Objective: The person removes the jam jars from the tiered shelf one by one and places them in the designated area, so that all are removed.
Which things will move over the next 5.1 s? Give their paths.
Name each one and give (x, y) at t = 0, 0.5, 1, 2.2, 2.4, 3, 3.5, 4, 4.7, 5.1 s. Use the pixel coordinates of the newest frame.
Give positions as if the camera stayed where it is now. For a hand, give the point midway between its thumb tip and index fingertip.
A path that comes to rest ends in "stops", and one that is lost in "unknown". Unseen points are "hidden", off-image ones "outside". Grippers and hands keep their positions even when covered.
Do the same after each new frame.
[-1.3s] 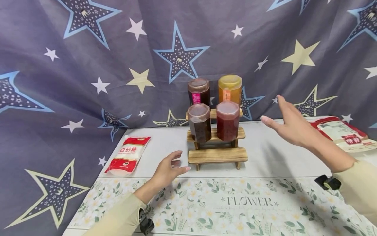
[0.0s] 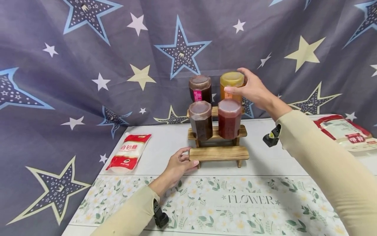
yellow jam jar: (232, 87) (232, 87) (245, 84) (279, 95) (279, 102) (275, 113) (273, 116) (273, 117) (278, 116) (286, 115)
left hand: (191, 154) (191, 154) (193, 152) (196, 148) stops
right hand: (227, 79) (225, 82) (237, 75) (268, 89) (269, 96) (264, 107) (261, 112) (260, 115) (260, 110) (260, 91)

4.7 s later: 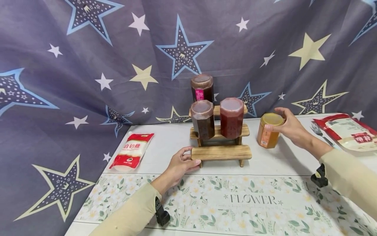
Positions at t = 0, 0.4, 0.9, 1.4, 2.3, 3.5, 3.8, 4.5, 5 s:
dark jam jar with pink label: (202, 88) (202, 88) (202, 88) (202, 88) (203, 89) (203, 89) (213, 84) (242, 73) (275, 83)
right hand: (266, 117) (266, 96) (252, 81) (228, 78) (202, 78) (195, 84) (204, 76) (232, 63) (268, 73)

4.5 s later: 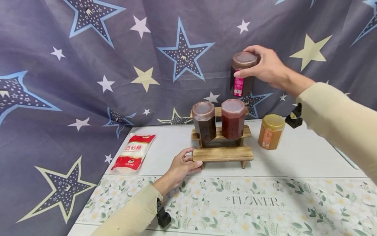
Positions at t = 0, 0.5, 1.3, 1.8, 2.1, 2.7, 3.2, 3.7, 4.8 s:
dark jam jar with pink label: (243, 74) (277, 84) (307, 107) (309, 122) (306, 128) (304, 131) (303, 131) (304, 125) (304, 125)
right hand: (233, 65) (269, 74) (299, 97) (300, 113) (298, 119) (298, 122) (300, 117) (297, 101) (261, 95)

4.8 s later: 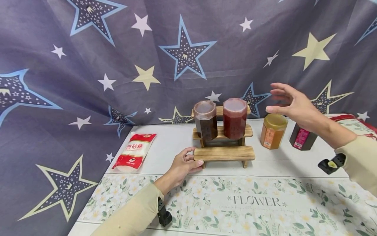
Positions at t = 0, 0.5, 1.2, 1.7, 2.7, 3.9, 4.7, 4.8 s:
red jam jar: (234, 119) (234, 119) (235, 119) (235, 120) (263, 120) (285, 144) (282, 150) (282, 150)
right hand: (263, 96) (239, 103) (227, 108) (227, 109) (258, 108) (280, 133) (277, 139) (277, 140)

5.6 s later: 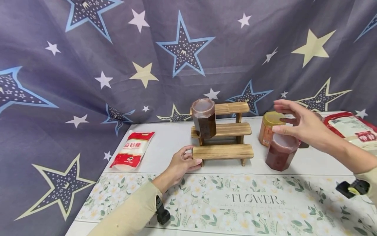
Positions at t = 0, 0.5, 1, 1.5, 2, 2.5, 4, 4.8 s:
dark brown jam jar: (204, 118) (204, 118) (204, 118) (204, 118) (204, 118) (211, 115) (335, 133) (321, 152)
right hand: (267, 115) (230, 110) (207, 110) (195, 109) (195, 109) (202, 105) (330, 120) (316, 138)

